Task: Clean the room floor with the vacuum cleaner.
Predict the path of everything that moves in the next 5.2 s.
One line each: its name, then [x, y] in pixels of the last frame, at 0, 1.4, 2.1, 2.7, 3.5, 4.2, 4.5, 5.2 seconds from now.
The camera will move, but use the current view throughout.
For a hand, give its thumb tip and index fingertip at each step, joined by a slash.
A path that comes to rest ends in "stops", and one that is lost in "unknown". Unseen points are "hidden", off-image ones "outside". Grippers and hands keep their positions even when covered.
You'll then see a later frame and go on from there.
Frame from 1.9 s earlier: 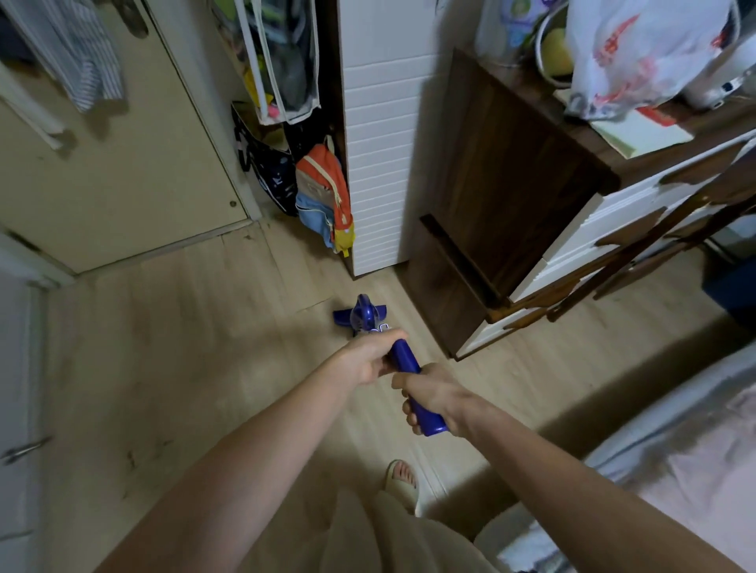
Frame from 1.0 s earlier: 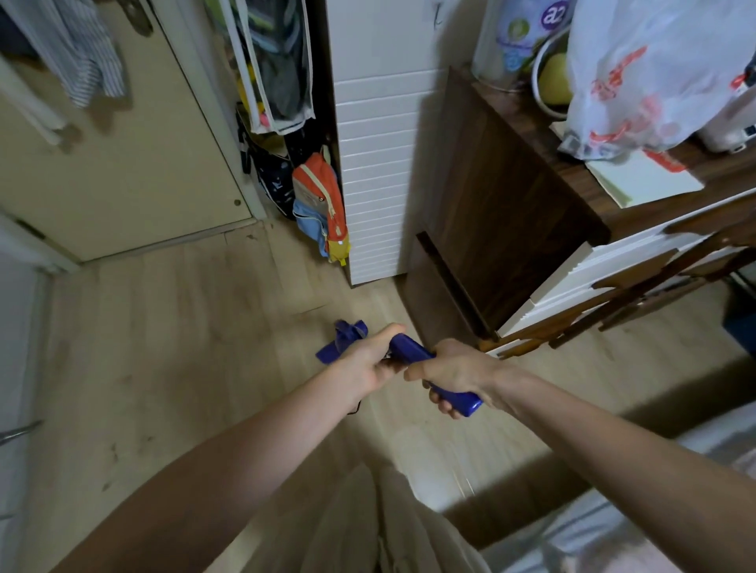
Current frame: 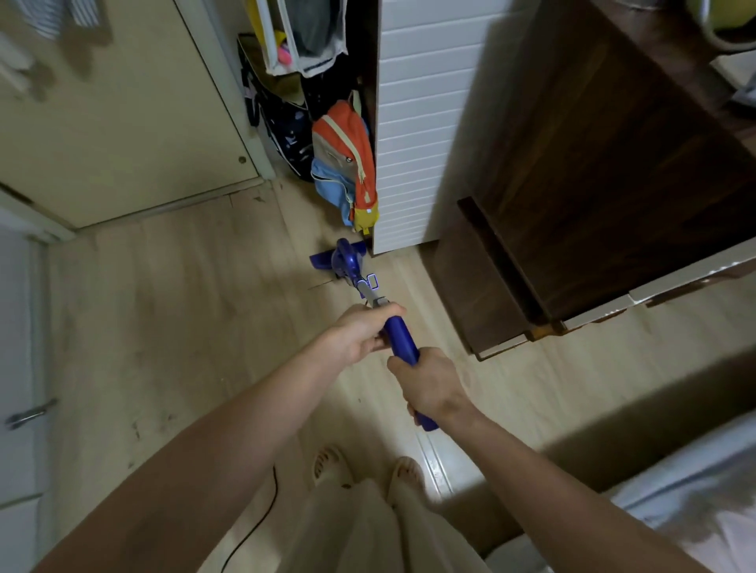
blue corded stick vacuum cleaner: [346, 260] [266, 313] [175, 194] [164, 189] [258, 334] [266, 306] [211, 248] [127, 182]
left hand: [406, 314]/[398, 316] [344, 331]/[341, 339] [240, 225]/[237, 234] [210, 220]/[213, 230] [341, 320]/[337, 328] [368, 301]/[360, 310] [306, 242]/[302, 254] [213, 195]/[214, 205]
right hand: [394, 362]/[402, 371] [328, 398]/[342, 397] [227, 270]/[242, 274] [199, 275]/[217, 270] [357, 393]/[359, 390] [375, 359]/[391, 352] [313, 291]/[331, 285] [222, 235]/[236, 231]

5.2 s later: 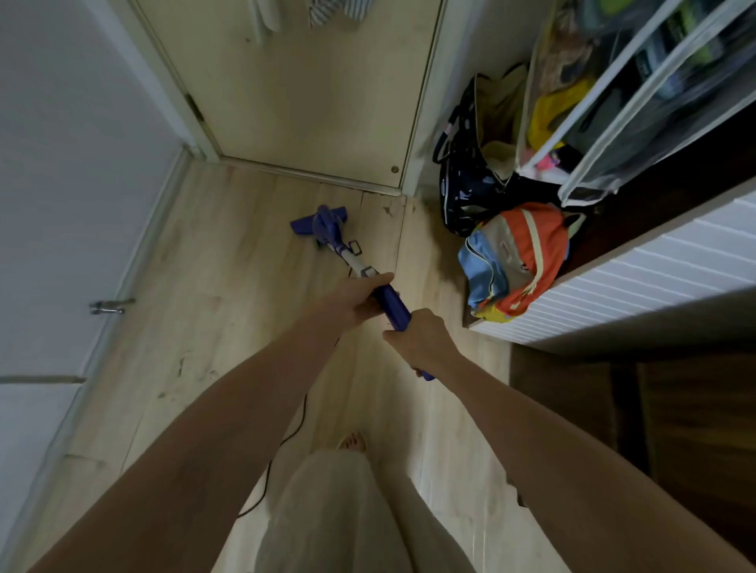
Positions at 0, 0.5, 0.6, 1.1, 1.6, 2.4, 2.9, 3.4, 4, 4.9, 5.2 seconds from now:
blue corded stick vacuum cleaner: [327, 228] [367, 296] [381, 325] [420, 398] [323, 281] [196, 207] [177, 193] [153, 177] [228, 268] [396, 471] [342, 405]
left hand: [397, 280]/[389, 281] [445, 319]/[436, 320] [465, 334]/[448, 335] [510, 387]/[497, 388] [426, 263]/[417, 268] [274, 210]/[266, 220] [253, 202]/[253, 214] [233, 195]/[232, 205] [310, 274]/[302, 281] [475, 409]/[473, 422] [437, 373]/[426, 373]
right hand: [387, 331]/[401, 329] [457, 382]/[462, 378] [485, 399]/[488, 395] [534, 453]/[532, 435] [454, 316]/[464, 312] [287, 258]/[295, 255] [267, 254]/[275, 250] [239, 241]/[251, 239] [324, 333]/[330, 329] [522, 492]/[546, 495] [468, 445]/[486, 445]

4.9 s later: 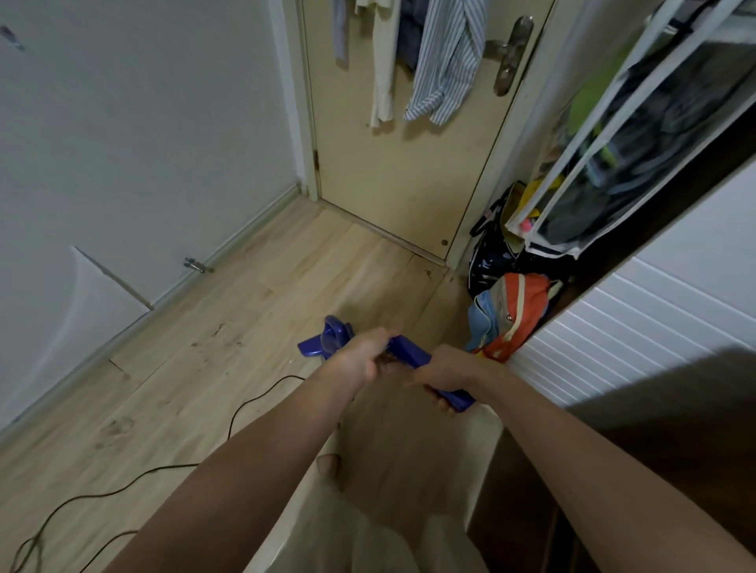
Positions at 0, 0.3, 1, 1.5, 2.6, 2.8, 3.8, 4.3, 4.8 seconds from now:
blue corded stick vacuum cleaner: [334, 337] [320, 298] [279, 201] [293, 216] [347, 450] [337, 500] outside outside outside
left hand: [404, 334]/[399, 341] [390, 311]/[385, 315] [330, 232]/[323, 243] [348, 243]/[341, 253] [414, 494]/[398, 485] [407, 534]/[395, 525] outside outside outside
right hand: [410, 382]/[423, 384] [390, 355]/[401, 357] [323, 258]/[329, 258] [343, 270]/[350, 268] outside outside outside outside outside

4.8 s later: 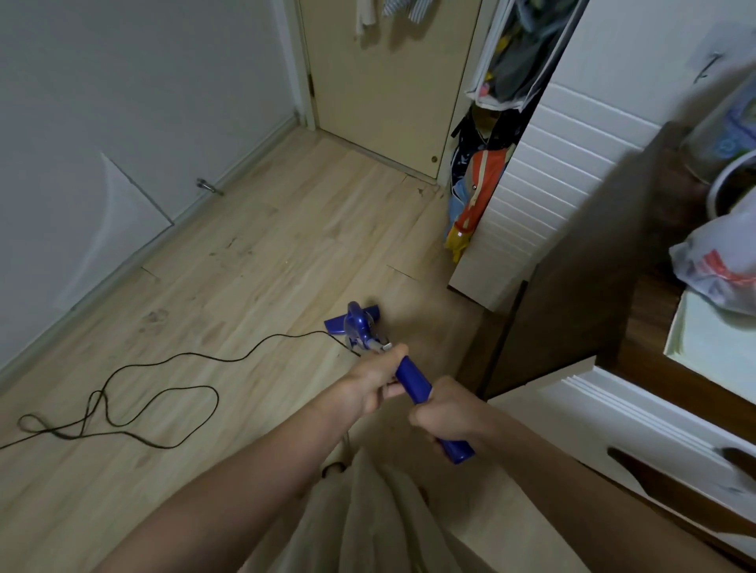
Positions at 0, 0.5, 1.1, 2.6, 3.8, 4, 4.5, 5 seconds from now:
blue corded stick vacuum cleaner: [359, 327] [359, 370] [322, 320] [243, 139] [250, 136] [252, 150] [245, 156] [253, 109]
left hand: [411, 354]/[407, 358] [419, 371]/[412, 374] [402, 351]/[398, 355] [286, 164]/[286, 177] [292, 151]/[293, 162] [285, 162]/[287, 174] [273, 165]/[276, 181] [302, 123]/[303, 136]
right hand: [412, 422]/[414, 407] [422, 443]/[424, 438] [399, 428]/[399, 423] [273, 178]/[285, 191] [284, 147]/[298, 175] [273, 158]/[284, 181] [258, 168]/[266, 191] [300, 128]/[314, 147]

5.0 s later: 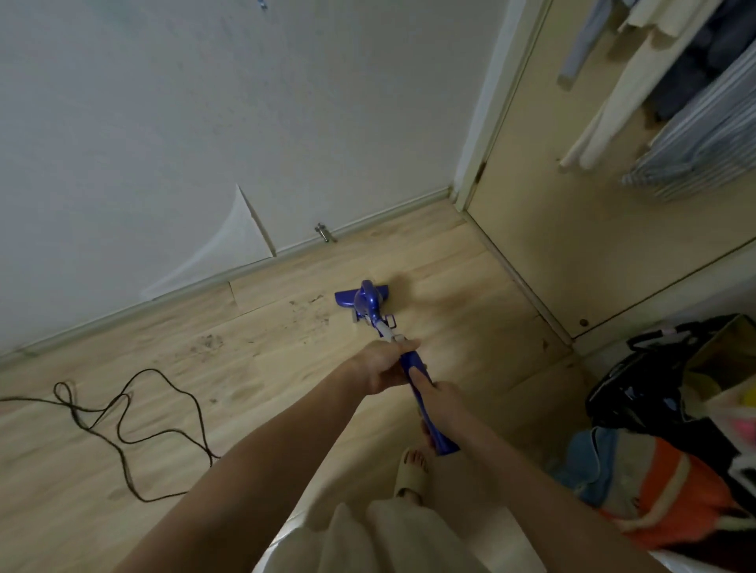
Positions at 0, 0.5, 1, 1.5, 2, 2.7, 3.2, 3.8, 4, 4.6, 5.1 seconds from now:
blue corded stick vacuum cleaner: [367, 301] [383, 223] [387, 207] [388, 209] [365, 301] [291, 494] [289, 422] [267, 422] [256, 413] [264, 321] [270, 269]
left hand: [422, 346]/[417, 353] [420, 262]/[414, 273] [437, 232]/[435, 238] [424, 244]/[425, 249] [405, 338]/[402, 344] [383, 499]/[381, 513] [349, 439]/[347, 446] [322, 444]/[318, 451] [312, 437]/[308, 446] [307, 356]/[306, 364] [310, 307]/[310, 313]
right hand: [412, 368]/[417, 405] [418, 279]/[425, 307] [440, 241]/[454, 268] [423, 255]/[433, 281] [398, 353]/[400, 393] [378, 556]/outside [342, 476]/[348, 516] [303, 481]/[310, 520] [291, 476]/[298, 516] [294, 382]/[299, 422] [299, 328]/[308, 361]

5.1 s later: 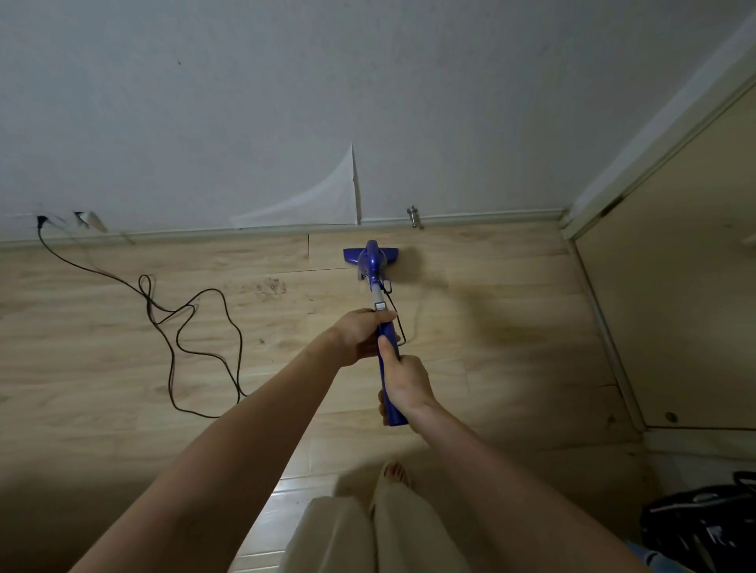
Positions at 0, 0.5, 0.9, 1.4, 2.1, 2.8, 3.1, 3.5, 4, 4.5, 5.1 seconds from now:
blue corded stick vacuum cleaner: [372, 261] [386, 232] [393, 270] [346, 446] [348, 445] [410, 317] [423, 290] [432, 267] [398, 292] [239, 455] outside
left hand: [398, 315]/[395, 321] [430, 288]/[422, 290] [452, 333]/[442, 332] [405, 477]/[398, 480] [381, 490]/[375, 484] [425, 369]/[419, 374] [441, 339]/[432, 344] [449, 323]/[441, 327] [413, 358]/[407, 354] [263, 532]/[257, 538] outside
right hand: [381, 337]/[379, 374] [415, 306]/[419, 340] [441, 355]/[448, 391] [373, 528]/[370, 571] [346, 527]/[329, 566] [403, 392]/[388, 432] [420, 359]/[409, 396] [431, 342]/[425, 378] [392, 376]/[384, 414] [217, 567]/outside outside

